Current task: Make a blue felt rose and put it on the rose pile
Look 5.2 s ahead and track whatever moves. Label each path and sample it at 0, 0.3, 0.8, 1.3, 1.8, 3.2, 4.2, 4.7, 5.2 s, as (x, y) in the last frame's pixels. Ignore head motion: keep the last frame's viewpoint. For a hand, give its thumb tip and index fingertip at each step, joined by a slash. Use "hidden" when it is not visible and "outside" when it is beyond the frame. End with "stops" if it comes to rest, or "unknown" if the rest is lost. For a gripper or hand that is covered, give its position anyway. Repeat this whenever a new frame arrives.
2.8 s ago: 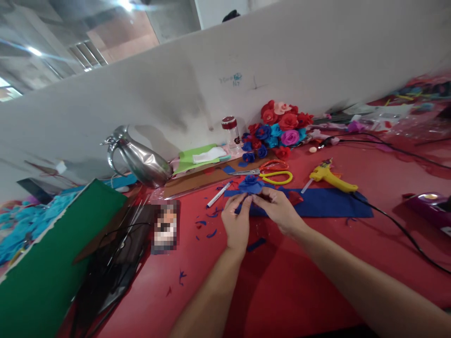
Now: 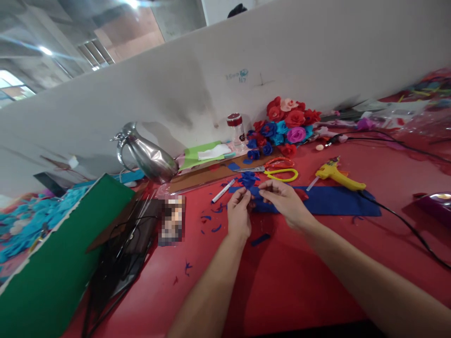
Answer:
yellow hot glue gun: (335, 175) (328, 172) (330, 172) (316, 177) (295, 184) (288, 187) (288, 187) (289, 186) (287, 188)
right hand: (259, 190)/(259, 189) (323, 174)/(320, 167) (334, 181)/(344, 169) unknown

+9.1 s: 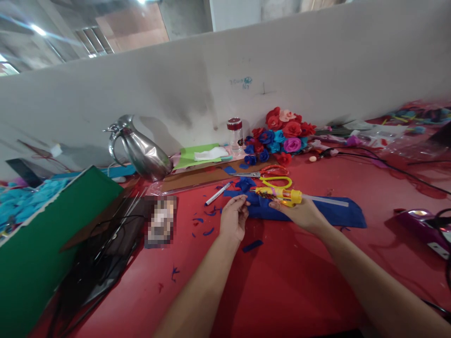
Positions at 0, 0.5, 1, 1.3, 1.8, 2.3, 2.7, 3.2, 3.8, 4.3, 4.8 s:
blue felt rose on a stem: (245, 185) (247, 186) (248, 185) (248, 185) (248, 186) (251, 185) (248, 184) (244, 185) (249, 182) (256, 181) (251, 184)
yellow hot glue gun: (284, 195) (280, 197) (282, 196) (283, 196) (282, 196) (284, 196) (285, 194) (313, 181) (334, 194) stops
left hand: (247, 197)/(245, 198) (249, 200)/(246, 200) (250, 200)/(247, 200) (249, 200)/(247, 200) (250, 200)/(247, 199) (253, 199)/(248, 199) (253, 199)/(248, 199) (249, 199)/(244, 199) (255, 199)/(249, 200) (260, 203)/(254, 200) (254, 198)/(250, 197)
right hand: (268, 204)/(267, 200) (267, 206)/(266, 203) (268, 204)/(267, 200) (269, 204)/(267, 199) (268, 204)/(268, 201) (268, 204)/(267, 201) (269, 203)/(268, 198) (295, 185)/(298, 186) (274, 192)/(272, 189) (255, 194)/(254, 198) (254, 197)/(251, 201)

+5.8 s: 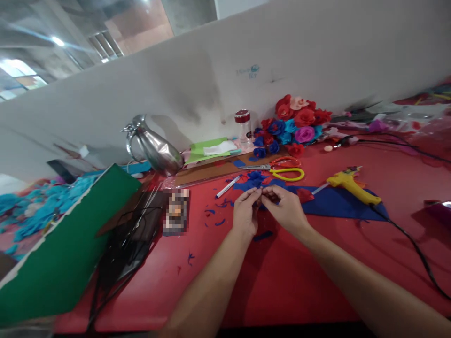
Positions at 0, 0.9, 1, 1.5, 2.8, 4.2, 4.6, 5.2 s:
blue felt rose on a stem: (255, 178) (241, 176) (241, 174) (255, 179) (255, 180) (255, 175) stops
left hand: (263, 191)/(258, 191) (251, 186)/(243, 190) (249, 186)/(241, 191) (260, 190)/(254, 192) (263, 191)/(256, 193) (264, 190)/(262, 189) stops
right hand: (262, 197)/(259, 197) (278, 194)/(274, 195) (281, 192)/(277, 191) (273, 192)/(270, 194) (260, 199)/(257, 197) (257, 196)/(258, 200) (263, 191)/(264, 192) (262, 193)/(262, 191)

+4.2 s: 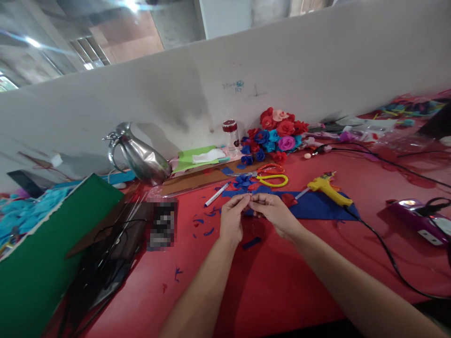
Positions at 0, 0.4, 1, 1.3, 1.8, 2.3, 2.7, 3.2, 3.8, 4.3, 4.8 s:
left hand: (252, 197)/(250, 196) (249, 198)/(248, 197) (250, 197)/(247, 198) (250, 196)/(246, 198) (254, 199)/(250, 200) (255, 200)/(250, 201) (252, 198)/(247, 199) (250, 198)/(247, 200) (251, 197)/(246, 200) (244, 195)/(240, 196) (243, 195)/(241, 196)
right hand: (245, 204)/(247, 207) (251, 198)/(252, 199) (250, 200)/(251, 198) (251, 198)/(251, 199) (252, 194)/(251, 195) (249, 199)/(248, 198) (254, 198)/(250, 198) (253, 200)/(249, 203) (253, 201)/(250, 204) (249, 201)/(247, 200) (251, 198)/(249, 202)

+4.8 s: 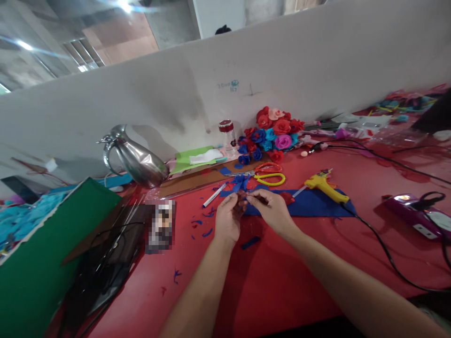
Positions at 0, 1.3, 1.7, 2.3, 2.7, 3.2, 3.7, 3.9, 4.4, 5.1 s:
yellow hot glue gun: (323, 186) (318, 183) (318, 182) (299, 186) (277, 192) (270, 195) (269, 195) (270, 196) (269, 196) (310, 178)
right hand: (248, 197)/(246, 202) (293, 180)/(289, 175) (316, 190)/(325, 183) unknown

